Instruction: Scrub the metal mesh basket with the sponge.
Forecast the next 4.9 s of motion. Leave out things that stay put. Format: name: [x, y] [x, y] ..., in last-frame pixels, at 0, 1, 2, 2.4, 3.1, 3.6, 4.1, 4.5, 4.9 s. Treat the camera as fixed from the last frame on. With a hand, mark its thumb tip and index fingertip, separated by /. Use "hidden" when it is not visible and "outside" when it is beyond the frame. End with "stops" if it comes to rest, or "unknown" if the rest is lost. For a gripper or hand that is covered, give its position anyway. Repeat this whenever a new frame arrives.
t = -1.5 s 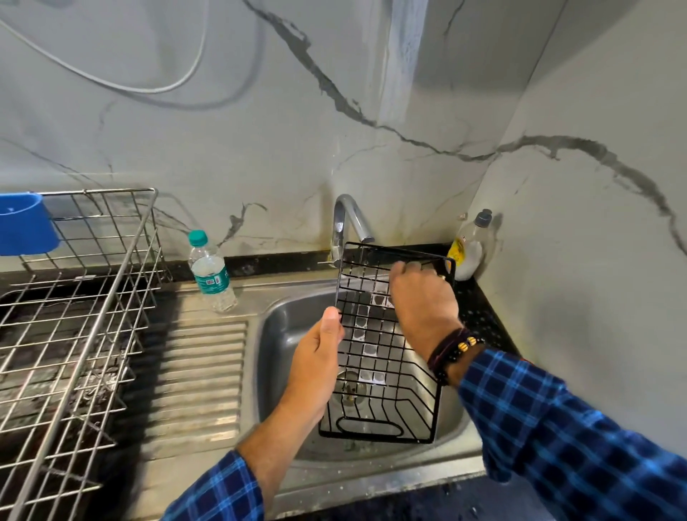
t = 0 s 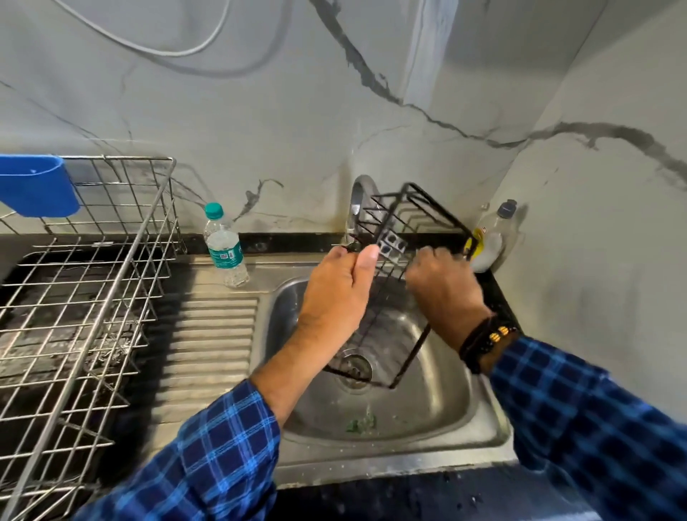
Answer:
black wire mesh basket: [395, 281] [402, 247] [391, 290] [394, 258] [382, 242] [383, 236] [385, 271] [366, 253] [365, 248]
small green sponge: hidden hidden hidden hidden [362, 312] [350, 290] [338, 268] [336, 263] [334, 259]
left hand: [371, 249]/[371, 283] [390, 236]/[384, 254] [364, 242]/[363, 241] [327, 244]/[338, 228] [311, 248]/[320, 229] [308, 245]/[326, 231] [314, 276]/[345, 289] [304, 270]/[338, 281] [293, 267]/[332, 263]
right hand: [433, 284]/[424, 272] [428, 297]/[421, 273] [436, 294]/[431, 272] [386, 342]/[385, 315] [371, 315]/[363, 298] [352, 307]/[342, 299] [340, 275]/[337, 265] [367, 316]/[358, 309] [346, 299]/[339, 287]

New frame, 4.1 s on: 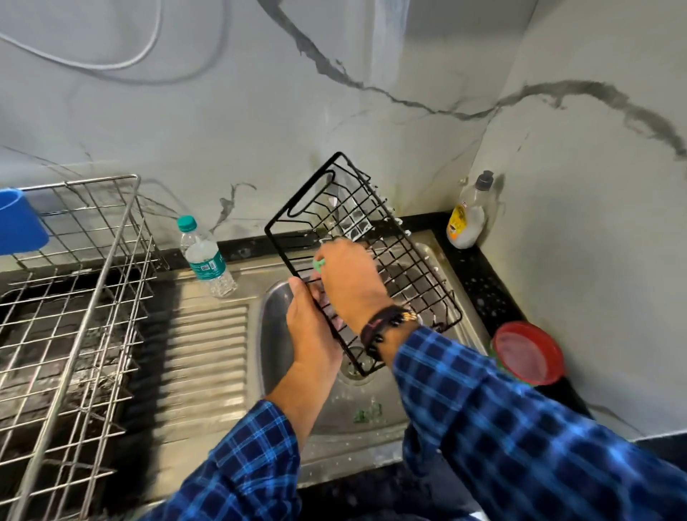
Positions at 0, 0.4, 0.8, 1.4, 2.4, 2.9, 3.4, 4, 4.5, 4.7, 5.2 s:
black wire mesh basket: [367, 261] [346, 246] [345, 241] [380, 277] [339, 268] [302, 345] [324, 349] [333, 337] [334, 321] [343, 317] [349, 304]
small green sponge: [320, 264] [317, 260] [314, 256] [310, 250] [340, 265] [343, 308] hidden hidden hidden [344, 353] [344, 357]
left hand: [296, 276]/[329, 285] [286, 271]/[320, 278] [274, 269]/[314, 260] [311, 291]/[343, 304] [277, 228]/[304, 241] [347, 270]/[318, 283] [363, 281]/[333, 287] [382, 269]/[345, 281] [375, 256]/[335, 273] [378, 256]/[341, 278] [365, 239]/[334, 268]
right hand: [322, 271]/[319, 262] [354, 309]/[345, 303] [330, 295]/[323, 283] [313, 240]/[314, 243] [353, 258]/[346, 247] [369, 308]/[349, 293] [383, 337]/[371, 330] [391, 317]/[378, 303] [378, 336]/[370, 336] [354, 350]/[342, 346] [355, 345]/[346, 343]

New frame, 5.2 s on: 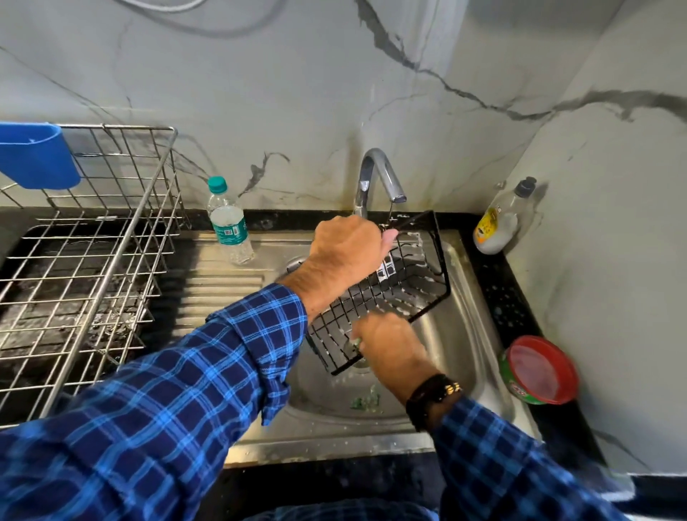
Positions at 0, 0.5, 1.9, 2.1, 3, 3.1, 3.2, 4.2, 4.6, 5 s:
black wire mesh basket: [371, 290] [363, 287] [394, 284] [390, 293] [389, 271] [394, 270] [398, 270] [387, 271] [391, 276] [387, 278]
small green sponge: [355, 343] [450, 280] [455, 339] [454, 329] [448, 274] [422, 284] [375, 295] [352, 273] [373, 238] [398, 244]
left hand: [398, 227]/[362, 252] [387, 233]/[354, 252] [322, 252]/[332, 248] [296, 249]/[316, 262] [309, 238]/[329, 261] [316, 242]/[336, 259] [317, 245]/[340, 261] [316, 250]/[339, 263] [322, 251]/[347, 271] [318, 256]/[340, 277]
right hand: [368, 333]/[359, 329] [457, 282]/[450, 269] [452, 323]/[452, 317] [464, 317]/[458, 308] [444, 269]/[449, 262] [406, 282]/[406, 278] [367, 293]/[369, 293] [355, 262]/[349, 259] [362, 233]/[357, 227] [386, 243]/[384, 235]

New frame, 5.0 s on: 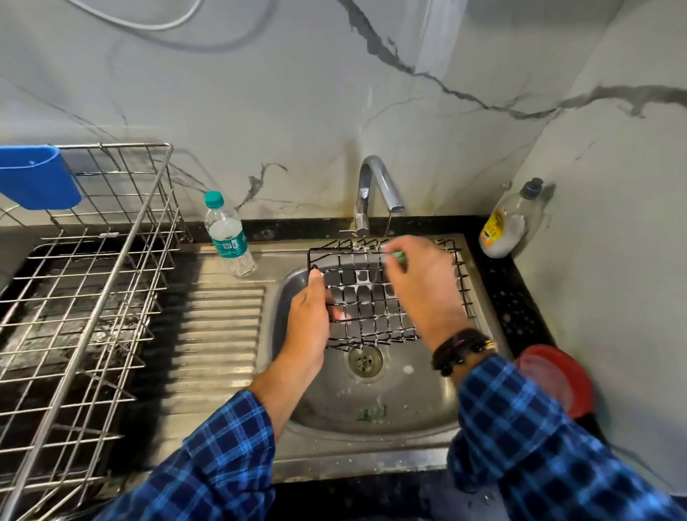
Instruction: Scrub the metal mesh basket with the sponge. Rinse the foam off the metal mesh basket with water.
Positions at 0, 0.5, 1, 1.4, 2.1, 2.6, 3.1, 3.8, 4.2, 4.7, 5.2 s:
black wire mesh basket: [386, 292] [399, 292] [374, 294] [366, 295] [368, 295] [363, 288] [359, 286] [374, 269] [400, 274] [403, 249] [418, 257]
small green sponge: [397, 257] [345, 277] [378, 236] hidden hidden hidden hidden [406, 298] [403, 295] [399, 291] [565, 382]
left hand: [315, 271]/[338, 293] [330, 272]/[359, 292] [322, 262]/[326, 306] [340, 262]/[334, 301] [292, 278]/[312, 306] [276, 285]/[298, 292] [279, 286]/[300, 294] [301, 282]/[320, 290] [327, 274]/[346, 286] [337, 257]/[354, 266] [357, 233]/[370, 246]
right hand: [385, 256]/[382, 247] [333, 276]/[329, 270] [372, 235]/[365, 231] [365, 254]/[359, 250] [453, 283]/[449, 280] [452, 242]/[451, 231] [427, 274]/[423, 267] [410, 298]/[403, 288] [379, 310]/[369, 303] [398, 292]/[391, 287] [544, 386]/[545, 374]

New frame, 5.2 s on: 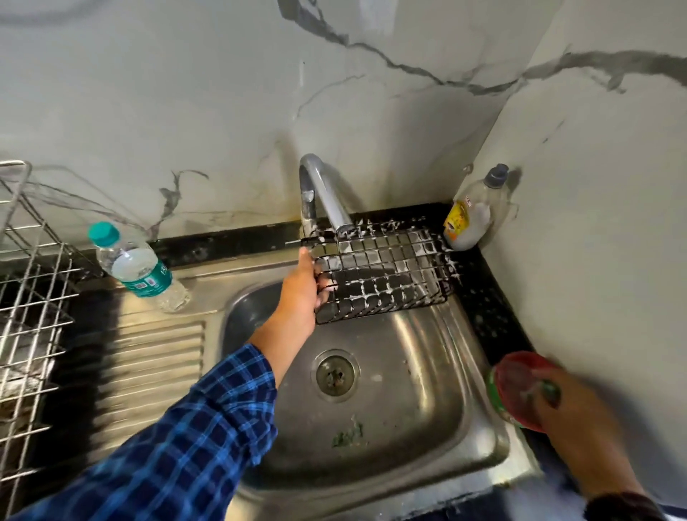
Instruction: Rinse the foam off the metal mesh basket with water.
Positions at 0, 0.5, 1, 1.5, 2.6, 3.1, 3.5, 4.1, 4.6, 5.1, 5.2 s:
black wire mesh basket: [378, 271] [389, 277] [371, 286] [353, 274] [382, 281] [354, 283] [338, 281] [346, 263] [323, 295] [307, 303] [306, 305]
small green sponge: [545, 391] [523, 390] [523, 390] [523, 390] [523, 390] [523, 390] [523, 390] [523, 390] hidden hidden hidden
left hand: [304, 249]/[321, 263] [320, 265]/[345, 269] [302, 280]/[325, 290] [279, 261]/[293, 284] [304, 267]/[328, 282] [275, 278]/[297, 290] [260, 272]/[276, 290] [278, 249]/[294, 275] [249, 285]/[266, 306] [235, 293]/[248, 312] [235, 293]/[249, 311]
right hand: [525, 399]/[523, 383] [335, 286]/[333, 248] [329, 284]/[340, 248] [348, 284]/[364, 241] [302, 290]/[321, 282] [312, 295]/[305, 266] [321, 300]/[317, 281] [325, 287]/[336, 271] [334, 282]/[338, 277] [313, 285]/[316, 257] [313, 286]/[317, 265]

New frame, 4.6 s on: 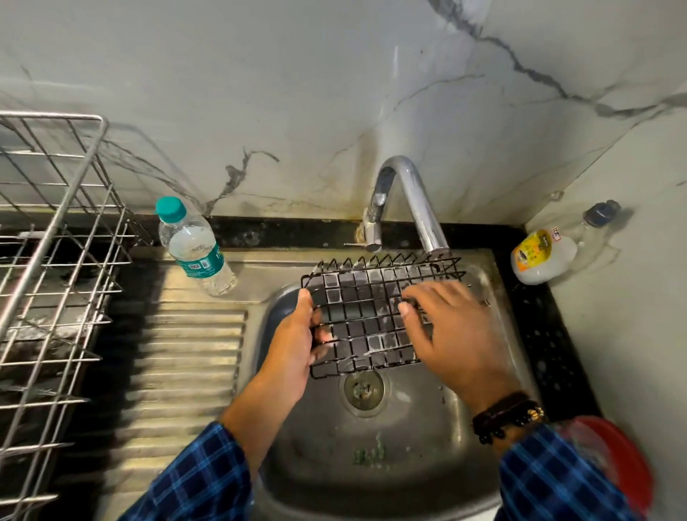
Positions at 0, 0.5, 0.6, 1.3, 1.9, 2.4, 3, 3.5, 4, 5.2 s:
black wire mesh basket: [386, 315] [369, 320] [367, 322] [406, 307] [414, 320] [431, 330] [422, 336] [405, 303] [382, 315] [362, 321]
left hand: [307, 288]/[323, 314] [292, 295]/[304, 319] [292, 294]/[305, 317] [324, 281]/[337, 310] [336, 293]/[352, 322] [356, 297]/[382, 324] [352, 303]/[375, 330] [323, 280]/[341, 310] [302, 293]/[318, 318] [272, 302]/[296, 316]
right hand: [405, 305]/[404, 296] [378, 302]/[382, 270] [379, 303]/[383, 279] [381, 290]/[380, 291] [381, 288]/[379, 289] [365, 308]/[392, 323] [376, 298]/[387, 302] [379, 315]/[378, 270] [389, 302]/[391, 320] [399, 290]/[396, 280]

